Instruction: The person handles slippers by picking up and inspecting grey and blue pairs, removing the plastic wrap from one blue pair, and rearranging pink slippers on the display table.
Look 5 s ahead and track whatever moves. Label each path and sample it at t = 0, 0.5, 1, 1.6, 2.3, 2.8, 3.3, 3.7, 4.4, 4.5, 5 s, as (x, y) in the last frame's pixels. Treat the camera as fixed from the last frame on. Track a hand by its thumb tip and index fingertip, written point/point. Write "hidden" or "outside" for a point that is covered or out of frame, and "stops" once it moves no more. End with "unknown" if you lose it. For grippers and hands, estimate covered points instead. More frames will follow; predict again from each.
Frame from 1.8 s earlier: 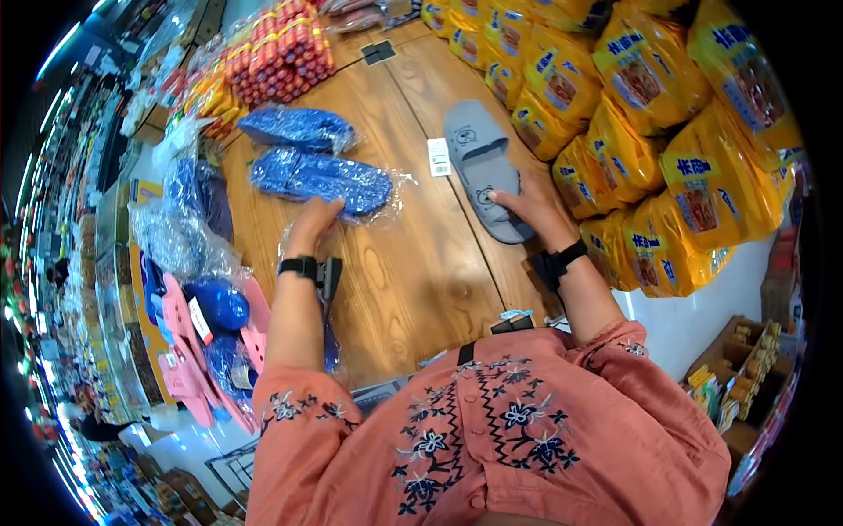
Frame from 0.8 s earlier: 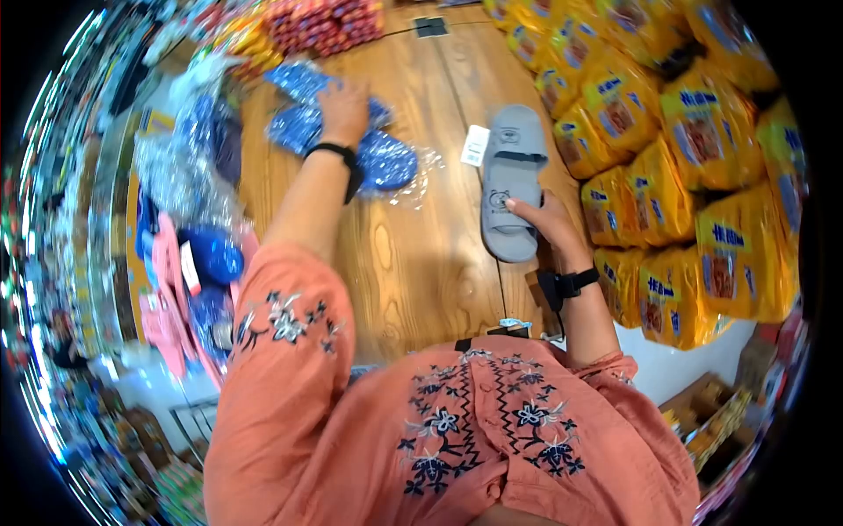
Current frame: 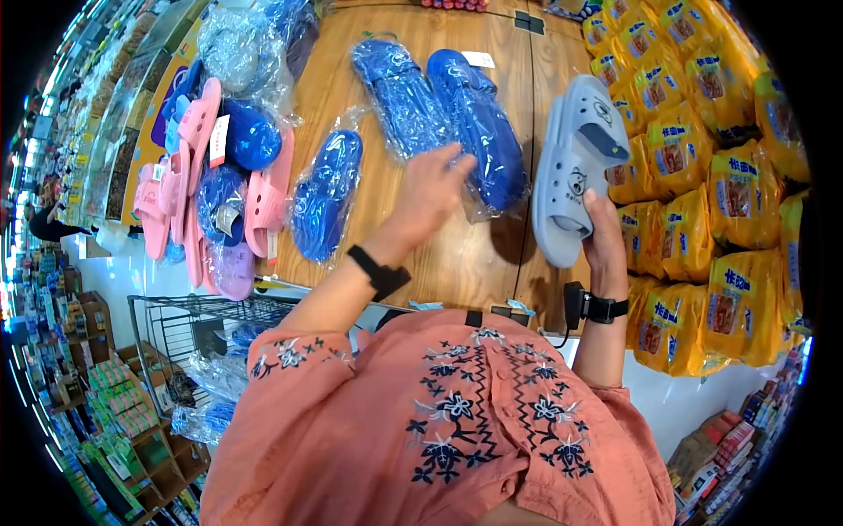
grey bear slippers with white tag: (577, 168) (400, 213) (376, 221) (372, 209) stops
wrapped blue slippers with white tag: (478, 129) (478, 129) (478, 129) (478, 129) (479, 129) (478, 130) (484, 128) (482, 128) (516, 139) (532, 137) (515, 179)
small wrapped blue slippers: (327, 195) (327, 195) (327, 195) (300, 194) (307, 196) (315, 203) stops
left hand: (450, 183)/(464, 155) (387, 212)/(385, 192) (336, 222)/(310, 184) (296, 202)/(298, 186) (362, 227)/(340, 186) (301, 170)/(286, 154) (328, 160)/(315, 151) (462, 141)/(453, 145) (496, 203)/(478, 153) (501, 223)/(477, 163) (530, 260)/(498, 177)
right hand: (590, 190)/(569, 181) (415, 253)/(422, 234) (488, 212)/(483, 215) (507, 207)/(499, 211) (504, 174)/(521, 161) (498, 175)/(515, 161) (509, 166)/(517, 159) (504, 161)/(499, 160) (546, 191)/(548, 150) (556, 197)/(561, 148) (526, 247)/(540, 185)

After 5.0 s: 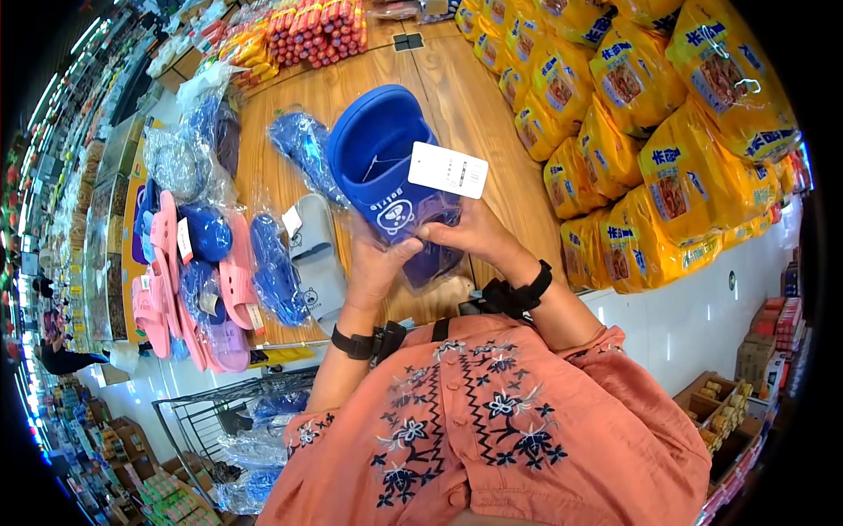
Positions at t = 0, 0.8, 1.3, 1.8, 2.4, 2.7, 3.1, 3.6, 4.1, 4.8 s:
wrapped blue slippers with white tag: (393, 181) (416, 201) (439, 207) (442, 211) (418, 192) (415, 182) (430, 204) (443, 206) (441, 175) (460, 110)
wrapped blue slippers: (304, 151) (304, 151) (304, 151) (304, 151) (304, 151) (304, 151) (304, 151) (304, 151) (304, 151) (324, 160)
left hand: (423, 240)/(382, 187) (342, 197)/(355, 168) (348, 190)/(366, 179) (327, 194)/(345, 179) (322, 208)/(335, 161) (413, 216)/(388, 186) (410, 195)/(409, 184) (418, 190)/(422, 184) (421, 167)/(421, 160) (304, 148)/(292, 150)
right hand: (420, 232)/(419, 176) (450, 238)/(442, 184) (497, 177)/(482, 138) (508, 122)/(494, 126) (496, 91)/(482, 96) (461, 77)/(452, 87) (487, 122)/(478, 123) (461, 191)/(452, 189) (464, 172)/(457, 164) (478, 124)/(488, 110)

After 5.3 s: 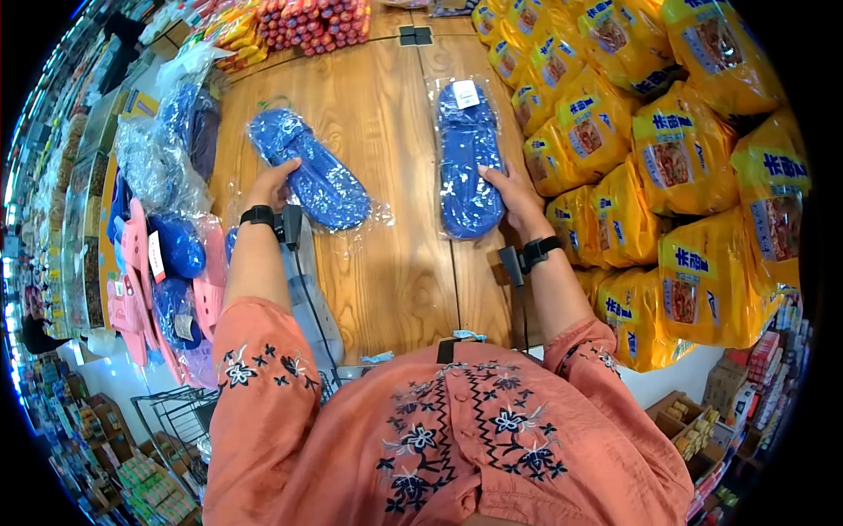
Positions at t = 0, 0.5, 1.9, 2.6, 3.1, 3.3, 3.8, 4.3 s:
wrapped blue slippers with white tag: (469, 158) (467, 158) (465, 161) (466, 160) (465, 115) (464, 101) (469, 97) (471, 82)
wrapped blue slippers: (310, 170) (365, 157) (370, 135) (418, 155) (413, 111) (414, 94) (412, 92) (422, 82)
left hand: (299, 159)/(296, 167) (356, 156)/(351, 151) (357, 122)/(348, 122) (407, 142)/(403, 145) (402, 117)/(397, 105) (405, 93)/(405, 85) (408, 114)/(390, 100) (423, 105)/(397, 89)
right hand: (481, 167)/(484, 157) (485, 169)/(487, 158) (490, 168)/(493, 160) (490, 166)/(493, 159) (486, 112)/(496, 105) (484, 89)/(487, 89) (471, 121)/(500, 98) (488, 111)/(513, 95)

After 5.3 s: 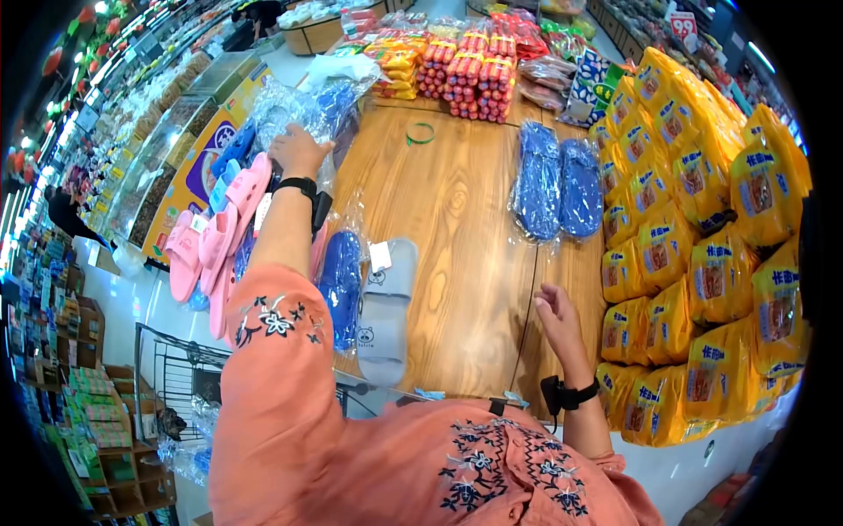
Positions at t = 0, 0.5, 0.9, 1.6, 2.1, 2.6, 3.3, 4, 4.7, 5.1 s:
wrapped grey bear slippers: (279, 116) (284, 112) (282, 110) (379, 131) (530, 263) (542, 264) (576, 323) (585, 319) (588, 309) (588, 309)
left hand: (331, 144)/(284, 126) (302, 138)/(279, 126) (296, 124)/(278, 123) (343, 180)/(331, 169) (466, 296)/(476, 280) (488, 295)/(487, 273) (545, 346)/(533, 329) (560, 356)/(558, 339) (339, 130)/(312, 120) (353, 128)/(323, 98)
right hand: (538, 301)/(541, 287) (527, 299)/(527, 290) (525, 303)/(525, 295) (536, 270)/(526, 263) (571, 258)/(541, 245) (572, 281)/(556, 256) (593, 325)/(593, 313) (583, 348)/(606, 331) (557, 323)/(565, 306) (542, 309)/(549, 294)

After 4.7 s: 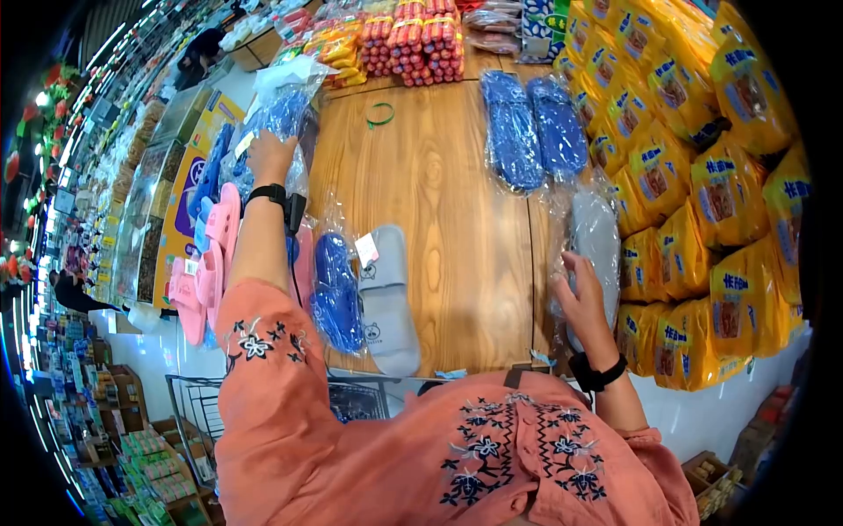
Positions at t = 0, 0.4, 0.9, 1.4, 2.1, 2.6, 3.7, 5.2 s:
wrapped blue slippers with yellow label: (279, 116) (287, 113) (281, 109) (272, 60) (509, 214) (509, 217) (520, 248) (534, 267)
empty clear plastic bag: hidden hidden hidden (309, 160) (500, 300) (497, 322) (463, 307) (401, 245)
left hand: (293, 138)/(264, 136) (308, 131)/(270, 111) (287, 128)/(258, 119) (271, 80)/(244, 77) (475, 183)/(485, 181) (495, 224)/(485, 205) (406, 244)/(425, 257) (313, 254)/(323, 235)
right hand: (561, 278)/(565, 257) (542, 265)/(547, 247) (530, 261)/(533, 241) (527, 259)/(531, 237) (547, 234)/(531, 226) (541, 245)/(527, 231) (527, 260)/(536, 238) (534, 288)/(538, 272)

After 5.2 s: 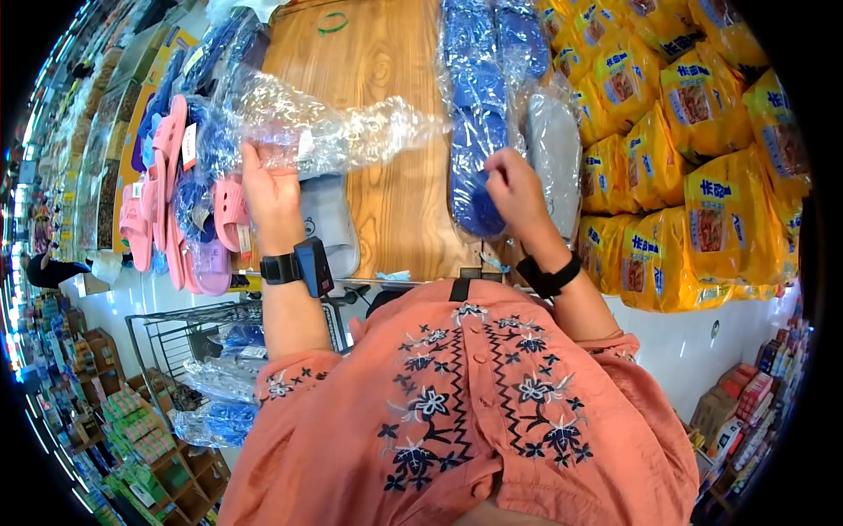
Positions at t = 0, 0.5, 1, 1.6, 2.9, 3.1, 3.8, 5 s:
grey bear slippers with white tag: (329, 224) (329, 224) (329, 224) (329, 224) (329, 224) (329, 224) (329, 224) (384, 188)
empty clear plastic bag: (336, 131) (365, 140) (400, 120) (395, 120) (385, 137) (388, 155) (331, 94) (327, 99)
left hand: (243, 144)/(255, 125) (262, 149)/(278, 132) (402, 153)/(381, 102) (331, 76)/(342, 74) (366, 141)/(371, 149) (360, 149)/(349, 153) (281, 138)/(299, 139) (277, 145)/(287, 141)
right hand: (481, 175)/(485, 159) (489, 143)/(482, 147) (470, 122)/(473, 137) (475, 101)/(476, 114) (429, 121)/(429, 128) (424, 149)/(426, 157) (381, 165)/(383, 178) (391, 188)/(408, 187)

